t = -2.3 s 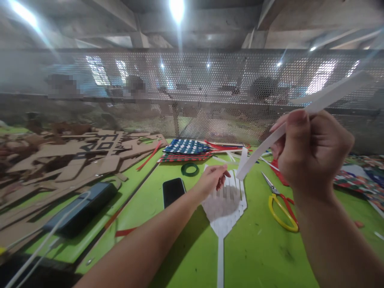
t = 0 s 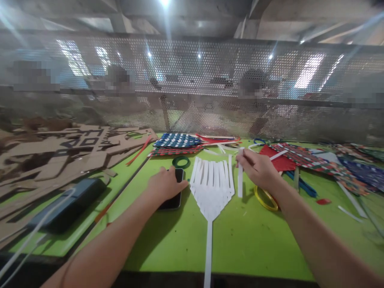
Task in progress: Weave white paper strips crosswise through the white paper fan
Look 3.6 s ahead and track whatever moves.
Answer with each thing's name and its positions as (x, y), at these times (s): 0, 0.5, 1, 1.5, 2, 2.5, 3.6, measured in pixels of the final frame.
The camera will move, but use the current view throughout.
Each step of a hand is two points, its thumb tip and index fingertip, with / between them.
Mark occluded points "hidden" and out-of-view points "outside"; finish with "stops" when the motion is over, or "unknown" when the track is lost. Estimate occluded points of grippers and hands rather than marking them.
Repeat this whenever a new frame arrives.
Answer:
white paper strip: (241, 173) (247, 185) (248, 179) (238, 164) (238, 174) (236, 182) (234, 181)
left hand: (186, 180)/(174, 174) (176, 194)/(172, 169) (178, 173)/(170, 170) (184, 166)/(180, 170) (233, 204)/(232, 194) (229, 199)/(229, 197) (226, 198)/(227, 196)
right hand: (238, 158)/(240, 165) (240, 166)/(243, 173) (240, 166)/(236, 168) (236, 168)/(236, 174) (243, 175)/(246, 184) (240, 182)/(240, 187) (242, 181)/(237, 183)

